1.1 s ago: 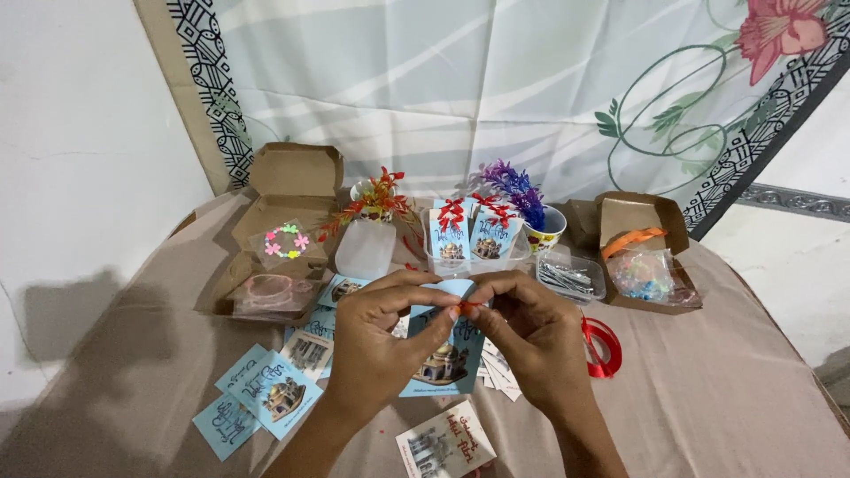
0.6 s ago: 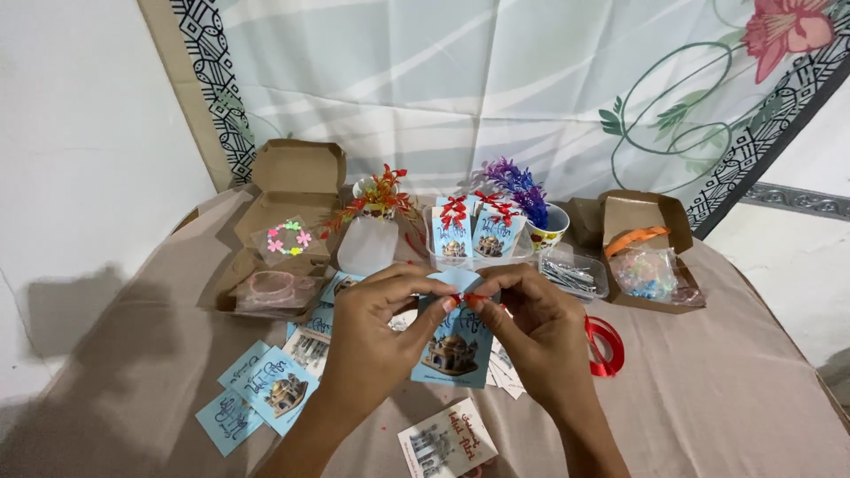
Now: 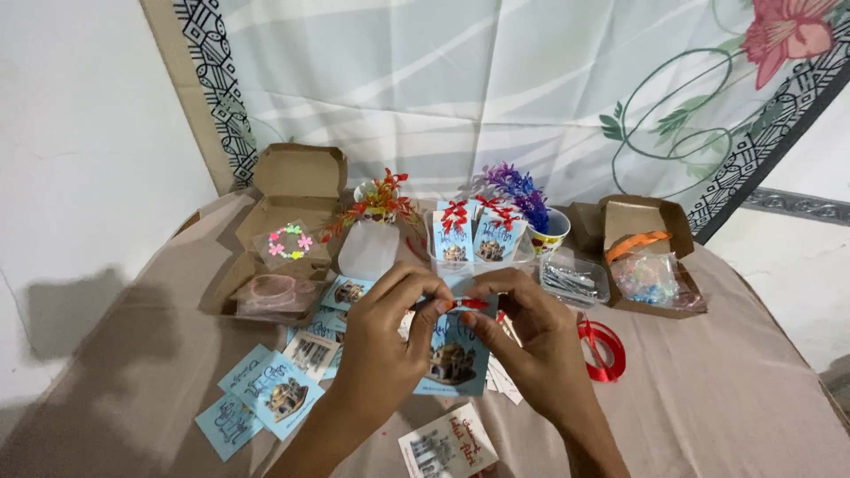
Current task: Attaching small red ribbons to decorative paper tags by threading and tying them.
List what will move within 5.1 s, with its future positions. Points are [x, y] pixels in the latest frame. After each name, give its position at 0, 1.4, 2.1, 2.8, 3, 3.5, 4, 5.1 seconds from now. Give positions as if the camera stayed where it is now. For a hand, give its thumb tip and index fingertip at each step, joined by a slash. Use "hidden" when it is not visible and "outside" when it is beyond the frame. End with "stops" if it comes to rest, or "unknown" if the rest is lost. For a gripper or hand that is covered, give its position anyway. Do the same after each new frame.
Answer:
small red ribbon piece: [471, 304] [459, 303] [447, 305] [448, 317] stops
left hand: [444, 293]/[451, 298] [454, 305]/[454, 280] [446, 303]/[442, 299] [439, 316]/[438, 313] [444, 320]/[442, 315] [440, 317]/[435, 296] [443, 317]/[431, 291] [448, 321]/[441, 298]
right hand: [469, 312]/[467, 294] [472, 310]/[480, 277] [453, 307]/[472, 281] [460, 318]/[459, 309] [464, 317]/[461, 315] [458, 321]/[453, 318] [453, 327]/[449, 322] [450, 327]/[451, 327]

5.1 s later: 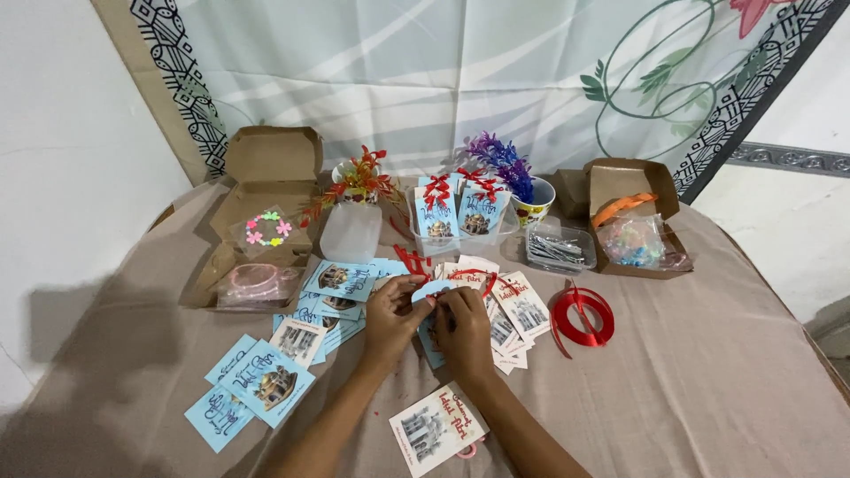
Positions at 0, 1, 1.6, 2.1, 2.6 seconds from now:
left hand: [434, 299]/[426, 277] [434, 297]/[425, 282] [435, 298]/[428, 286] [443, 297]/[435, 286] [437, 299]/[434, 293]
right hand: [437, 305]/[439, 305] [443, 298]/[444, 278] stops

